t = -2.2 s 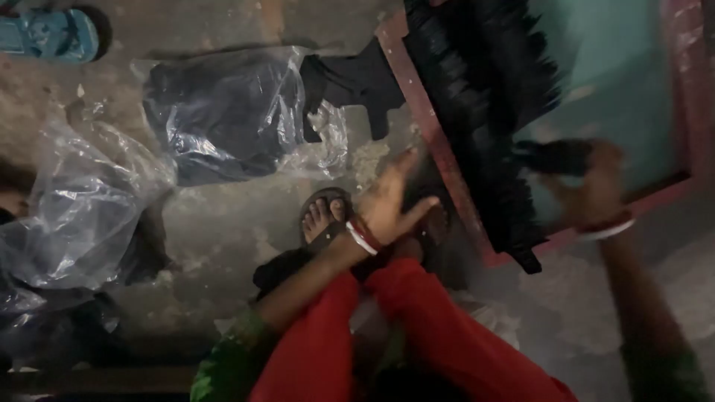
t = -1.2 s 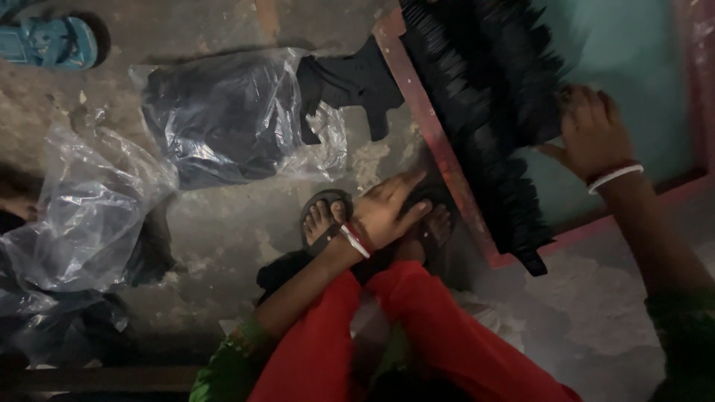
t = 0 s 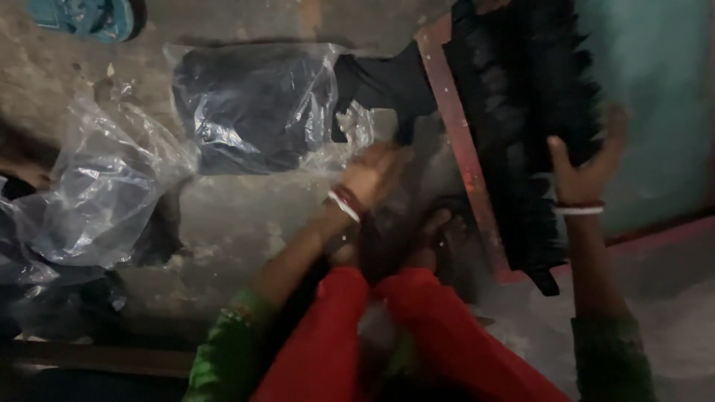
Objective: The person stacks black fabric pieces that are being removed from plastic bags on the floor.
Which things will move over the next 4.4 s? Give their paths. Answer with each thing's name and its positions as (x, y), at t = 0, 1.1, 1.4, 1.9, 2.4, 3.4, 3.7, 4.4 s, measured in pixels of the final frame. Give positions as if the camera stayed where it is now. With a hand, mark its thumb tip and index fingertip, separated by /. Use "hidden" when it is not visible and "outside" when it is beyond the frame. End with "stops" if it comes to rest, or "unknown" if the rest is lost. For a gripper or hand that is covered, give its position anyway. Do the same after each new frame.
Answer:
bundle of black fabric pieces: (391, 87) (393, 83) (398, 81) (403, 74) (402, 88) (388, 100) (379, 105) (358, 96)
left hand: (396, 171)/(408, 149) (371, 100)/(368, 69) (382, 99)/(379, 66) (376, 103)/(394, 87) (402, 105)/(416, 99) (383, 111)/(399, 102) (379, 111)/(398, 103) (373, 112)/(362, 70)
right hand: (550, 140)/(612, 109) (414, 105)/(417, 80) (414, 105)/(419, 88) (420, 116)/(421, 95) (435, 168)/(434, 145) (398, 145)/(419, 126) (405, 140)/(408, 117) (389, 122)/(386, 82)

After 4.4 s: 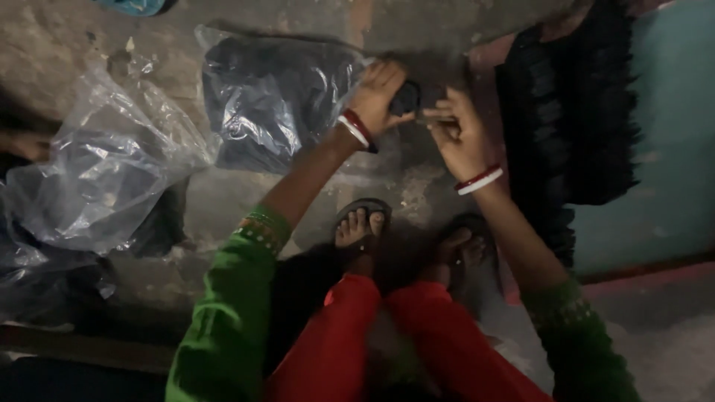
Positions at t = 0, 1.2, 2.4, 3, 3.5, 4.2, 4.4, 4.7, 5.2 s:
bundle of black fabric pieces: (400, 98) (422, 97) (666, 282) (635, 232) (665, 228) (668, 241) (670, 239) stops
left hand: (410, 116)/(407, 73) (450, 103)/(429, 70) (450, 226)/(454, 199) (451, 222)/(459, 206) (444, 226)/(453, 214) stops
right hand: (431, 128)/(435, 88) (418, 132)/(436, 76) (623, 266)/(629, 256) (639, 251)/(637, 225) (648, 240)/(683, 200) (657, 252)/(692, 219) (638, 253)/(688, 226) (624, 247)/(685, 221) (616, 220)/(685, 197)

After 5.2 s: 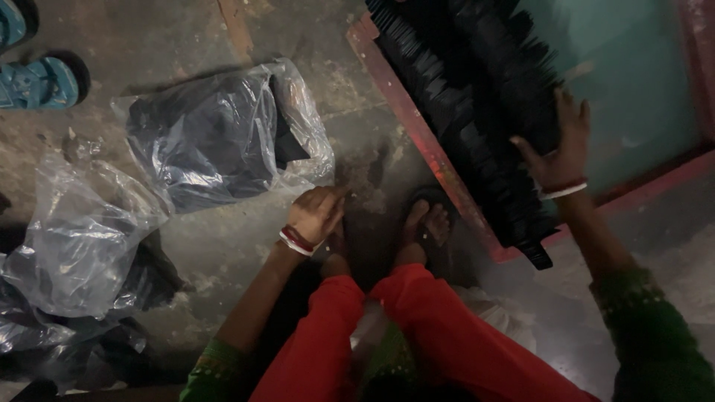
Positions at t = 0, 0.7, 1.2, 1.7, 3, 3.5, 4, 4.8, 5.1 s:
bundle of black fabric pieces: (541, 136) (536, 146) (522, 142) (522, 142) (522, 142) hidden hidden hidden hidden
clear plastic bag of black fabric: (226, 136) (226, 136) (226, 136) (225, 142) (192, 134) (186, 133) (187, 132) (200, 135) (212, 137)
stack of black fabric cutouts: hidden hidden hidden (284, 143) (257, 132) (261, 136) (259, 138) (314, 110) (335, 109)
left hand: (340, 205)/(346, 187) (339, 212)/(340, 198) (308, 171)/(254, 151) (259, 154)/(248, 153) (222, 173)/(199, 126) (227, 179)/(206, 132) (227, 181)/(210, 136) (271, 164)/(253, 127) (268, 159)/(259, 133)
right hand: (511, 136)/(562, 89) (515, 137)/(547, 107) (599, 148)/(620, 113) (381, 156)/(377, 127) (256, 133)/(268, 122) (248, 144)/(269, 129) (244, 149)/(248, 135) (314, 124)/(320, 109) (341, 119)/(351, 106)

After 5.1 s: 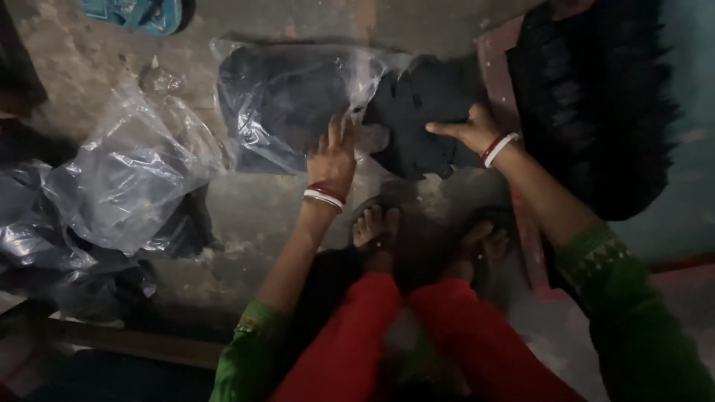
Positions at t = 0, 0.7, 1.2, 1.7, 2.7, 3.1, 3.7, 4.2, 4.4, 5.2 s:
left hand: (345, 146)/(347, 119) (418, 158)/(393, 136) (403, 159)/(388, 130) (401, 184)/(392, 162) (431, 192)/(441, 181) (408, 184)/(393, 154) (420, 169)/(411, 159) (411, 173)/(406, 167) (408, 175)/(403, 163) (421, 134)/(400, 110)
right hand: (429, 130)/(439, 119) (437, 130)/(462, 123) (469, 147)/(490, 116) (471, 163)/(484, 137) (462, 211)/(457, 189) (464, 154)/(432, 122) (429, 171)/(448, 161) (478, 193)/(471, 172) (474, 198)/(479, 176) (446, 108)/(470, 86)

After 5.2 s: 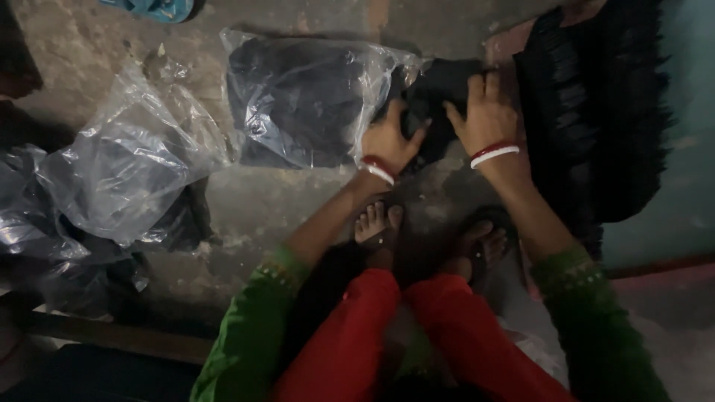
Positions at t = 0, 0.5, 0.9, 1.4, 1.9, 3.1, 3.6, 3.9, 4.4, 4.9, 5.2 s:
stack of black fabric cutouts: (432, 109) (429, 110) (434, 108) (438, 106) (443, 96) (468, 166) (468, 149) (472, 148) (474, 158) (470, 148) (472, 163)
left hand: (423, 130)/(403, 106) (413, 131)/(388, 110) (430, 113)/(400, 89) (437, 110)/(408, 85) (435, 105)/(410, 81) (475, 187)/(481, 138) (466, 167)/(467, 122) (464, 167)/(469, 114) (462, 170)/(474, 142) (469, 162)/(478, 119) (475, 166)/(488, 143)
right hand: (449, 105)/(474, 84) (457, 113)/(475, 96) (444, 127)/(464, 97) (446, 118)/(488, 82) (440, 107)/(458, 93) (489, 171)/(497, 159) (478, 162)/(479, 138) (480, 164)/(487, 146) (480, 182)/(484, 146) (481, 164)/(485, 146) (509, 159)/(519, 140)

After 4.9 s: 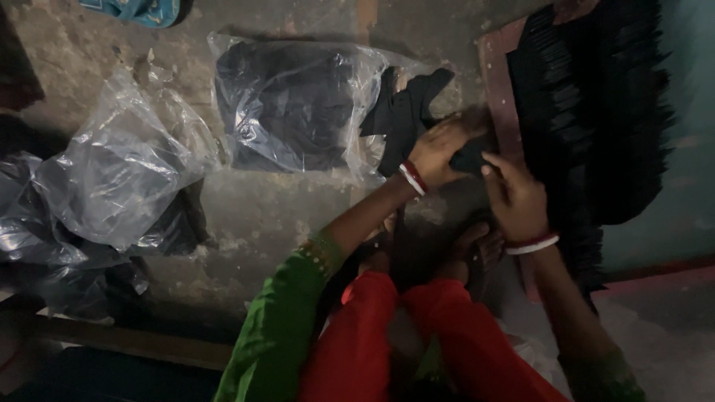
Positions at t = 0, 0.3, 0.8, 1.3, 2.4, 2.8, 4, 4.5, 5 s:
stack of black fabric cutouts: (470, 155) (473, 170) (466, 185) (398, 129) (416, 114) (427, 118) (415, 152) (408, 165) (406, 167)
left hand: (470, 169)/(477, 127) (475, 173)/(488, 150) (469, 196)/(475, 168) (389, 140)/(379, 130) (404, 105)/(378, 95) (398, 118)/(373, 93) (401, 174)/(393, 160) (409, 176)/(396, 166) (419, 177)/(395, 160)
right hand: (481, 171)/(484, 153) (508, 165)/(517, 147) (495, 170)/(502, 156) (433, 129)/(447, 115) (423, 134)/(431, 119) (445, 121)/(452, 103) (438, 167)/(439, 142) (439, 180)/(433, 151) (437, 188)/(429, 149)

